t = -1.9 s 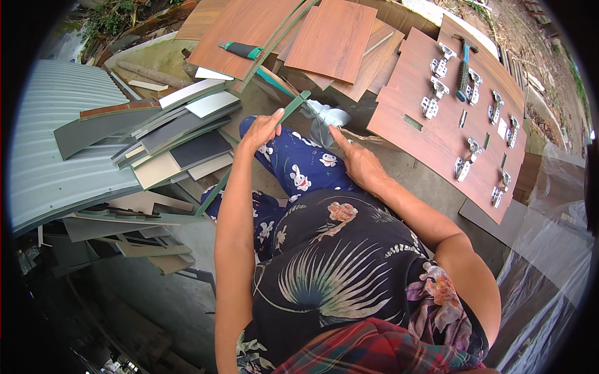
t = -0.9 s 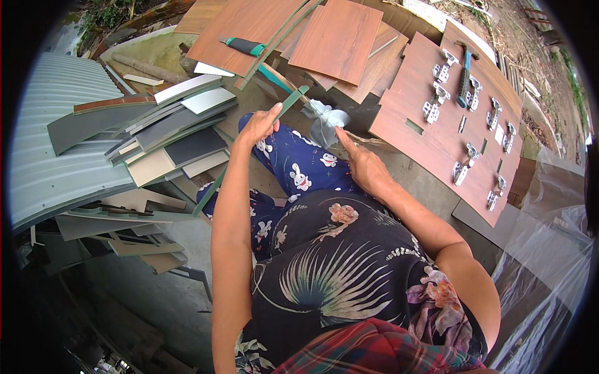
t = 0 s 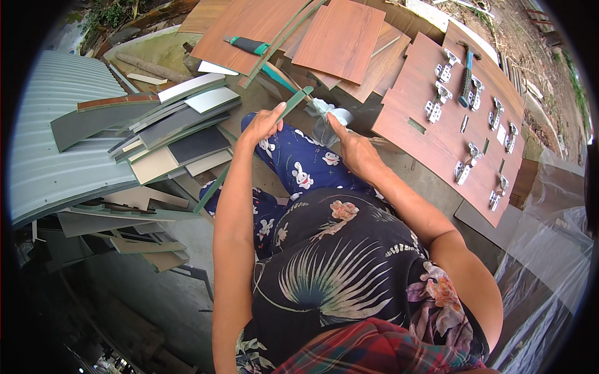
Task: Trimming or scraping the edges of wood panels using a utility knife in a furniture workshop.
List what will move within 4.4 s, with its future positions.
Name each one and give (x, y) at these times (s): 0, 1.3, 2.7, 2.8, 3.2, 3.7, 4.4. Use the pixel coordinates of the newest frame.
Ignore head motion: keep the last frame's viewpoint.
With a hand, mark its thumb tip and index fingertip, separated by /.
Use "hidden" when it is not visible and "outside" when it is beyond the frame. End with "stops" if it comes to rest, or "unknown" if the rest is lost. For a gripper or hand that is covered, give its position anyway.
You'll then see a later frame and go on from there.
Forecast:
long green and cream wood strip: (253, 137) (249, 154) stops
long thin metal file: (314, 103) (323, 107) (314, 98) (328, 110) (311, 95) (318, 101) (324, 105)
left hand: (282, 101)/(276, 130) (296, 115)/(280, 124) stops
right hand: (346, 147)/(331, 115) (355, 144)/(340, 114) (346, 133)/(330, 106) (355, 145)/(339, 116) (343, 129)/(324, 99) (346, 133)/(332, 105) (354, 143)/(338, 112)

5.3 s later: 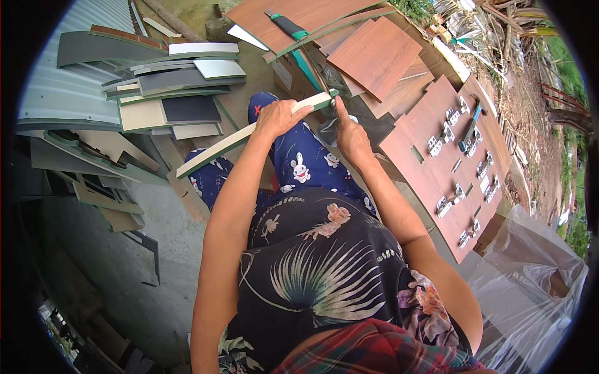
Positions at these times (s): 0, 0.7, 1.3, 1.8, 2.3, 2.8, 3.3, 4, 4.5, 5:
long thin metal file: (332, 93) (341, 112) (341, 113) (339, 106) (333, 95) (337, 103) (342, 116) (343, 119) (341, 117) (333, 105)
right hand: (348, 132)/(341, 99) (357, 149)/(352, 116) (358, 155)/(351, 121) (353, 142)/(349, 112) (348, 132)/(343, 102) (344, 141)/(343, 111) (356, 157)/(351, 122) (362, 163)/(355, 128) (355, 159)/(352, 123) (349, 146)/(348, 116)

